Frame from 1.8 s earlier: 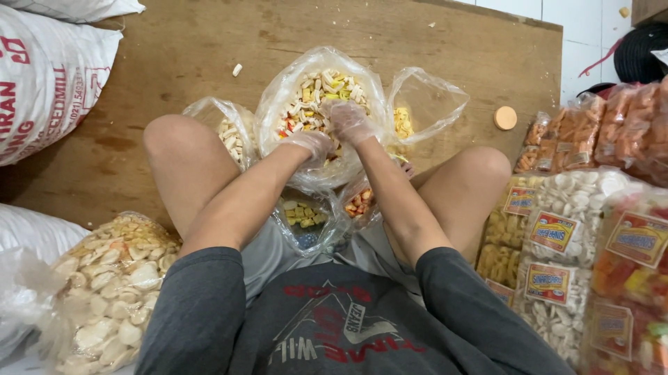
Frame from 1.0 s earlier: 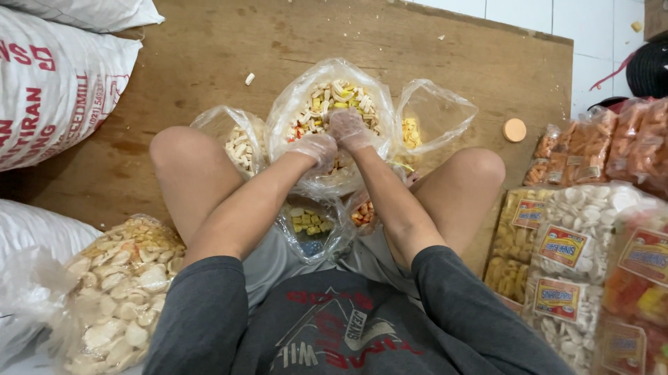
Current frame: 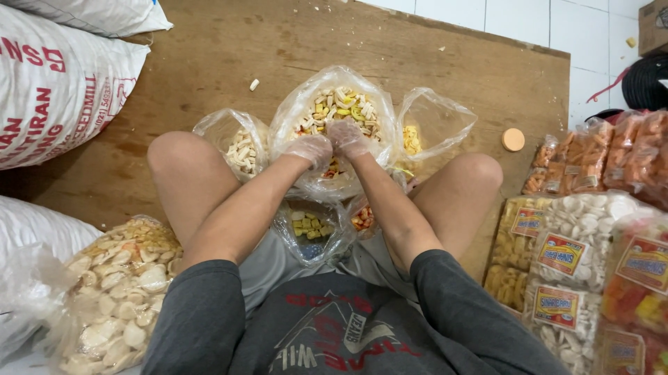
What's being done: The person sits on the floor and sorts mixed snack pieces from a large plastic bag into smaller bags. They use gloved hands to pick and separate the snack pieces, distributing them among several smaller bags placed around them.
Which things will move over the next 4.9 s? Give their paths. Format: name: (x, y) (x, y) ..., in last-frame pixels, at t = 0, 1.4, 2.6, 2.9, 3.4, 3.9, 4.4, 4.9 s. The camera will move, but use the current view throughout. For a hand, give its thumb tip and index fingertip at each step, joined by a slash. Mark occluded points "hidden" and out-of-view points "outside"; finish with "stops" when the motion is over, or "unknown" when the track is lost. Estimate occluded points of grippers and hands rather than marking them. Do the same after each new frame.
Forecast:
left hand: (329, 164)/(324, 164) (312, 145)/(308, 147) (307, 141)/(304, 143) (308, 140)/(305, 142) (307, 139)/(303, 141) (309, 138)/(305, 141) stops

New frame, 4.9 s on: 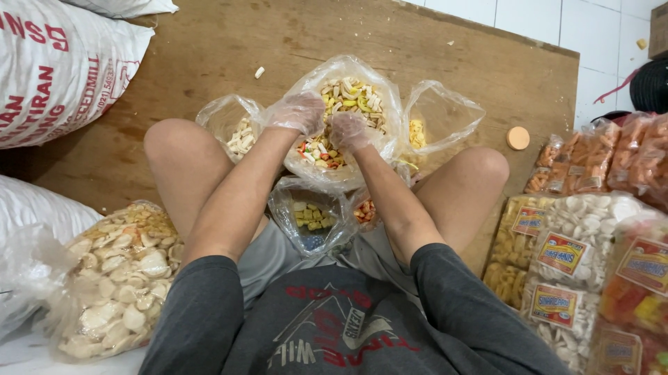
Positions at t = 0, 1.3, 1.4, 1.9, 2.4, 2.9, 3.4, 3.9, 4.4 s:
handful of yellow snack pieces: hidden hidden hidden hidden hidden (329, 108) (376, 102) (460, 102) (478, 105)
left hand: (313, 113)/(311, 119) (313, 105)/(311, 112) (313, 103)/(311, 110) (312, 103)/(310, 110) (310, 107)/(307, 112) (317, 98)/(312, 112) (360, 92)/(367, 99) (441, 99)/(449, 103) (474, 105)/(469, 105)
right hand: (336, 132)/(331, 131) (313, 146)/(314, 143) (311, 149)/(310, 141) (302, 147)/(296, 139) (317, 133)/(315, 127) (330, 112)/(332, 126) (384, 104)/(385, 104) (480, 108)/(471, 110) (481, 108)/(484, 114)

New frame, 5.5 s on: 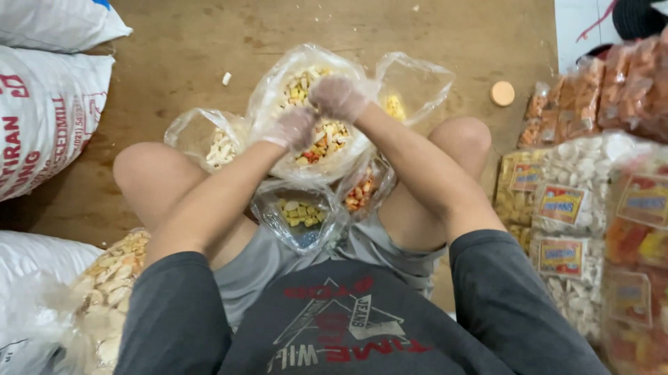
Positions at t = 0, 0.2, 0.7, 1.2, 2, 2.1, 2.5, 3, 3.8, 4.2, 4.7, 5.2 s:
left hand: (308, 129)/(316, 132) (315, 137)/(318, 135) (324, 131)/(323, 140) (323, 132)/(313, 137) (257, 112)/(257, 124) (240, 114)/(240, 126) (183, 121)/(187, 132) (164, 124)/(169, 133) (262, 93)/(265, 101) (306, 135)/(308, 135) (316, 137)/(318, 135) (295, 128)/(300, 131)
right hand: (311, 103)/(322, 108) (321, 112)/(324, 112) (326, 113)/(329, 115) (326, 115)/(329, 117) (277, 108)/(282, 101) (261, 109)/(266, 101) (212, 112)/(216, 105) (192, 126)/(196, 118) (302, 65)/(300, 65) (340, 100)/(327, 99) (324, 105)/(312, 103) (309, 106)/(301, 98)

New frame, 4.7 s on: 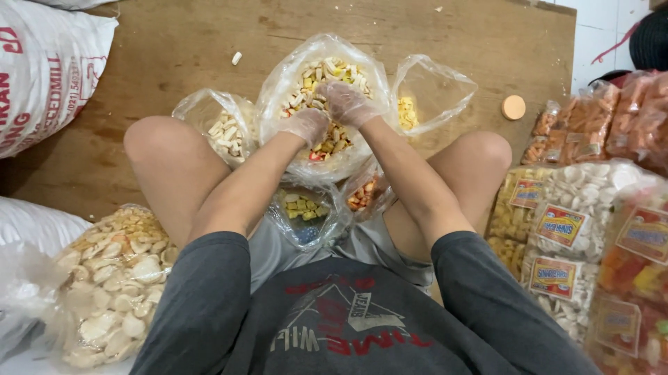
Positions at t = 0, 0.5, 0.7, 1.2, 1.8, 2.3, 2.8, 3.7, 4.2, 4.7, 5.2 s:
left hand: (318, 131)/(320, 130) (298, 120)/(302, 124) (293, 113)/(294, 115) (275, 93)/(274, 108) (268, 103)/(268, 107) (268, 146)/(273, 141) (280, 192)/(273, 181) (297, 199)/(292, 188) (298, 107)/(310, 97) (306, 112)/(304, 115) (304, 114)/(303, 114)
right hand: (330, 99)/(317, 95) (314, 99)/(306, 89) (315, 100)/(308, 92) (306, 103)/(299, 96) (303, 109)/(302, 99) (283, 133)/(295, 127) (286, 187)/(300, 178) (308, 190)/(313, 183) (324, 97)/(317, 105) (315, 119)/(307, 104) (321, 126)/(318, 117)

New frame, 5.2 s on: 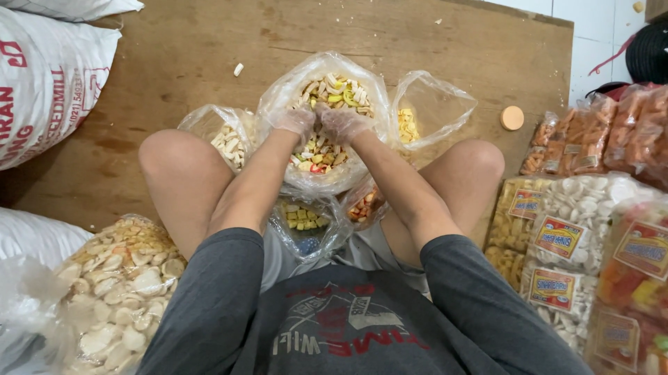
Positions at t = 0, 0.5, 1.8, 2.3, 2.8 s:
white snack piece: hidden hidden hidden (323, 101) (304, 116)
left hand: (309, 117)/(308, 117) (312, 112)/(310, 113) (309, 131)/(308, 132) (304, 121)/(317, 115) (286, 137)/(295, 123)
right hand: (327, 129)/(324, 120) (325, 128)/(326, 125) (337, 117)/(334, 113) (327, 110)/(330, 109) (314, 124)/(314, 120)

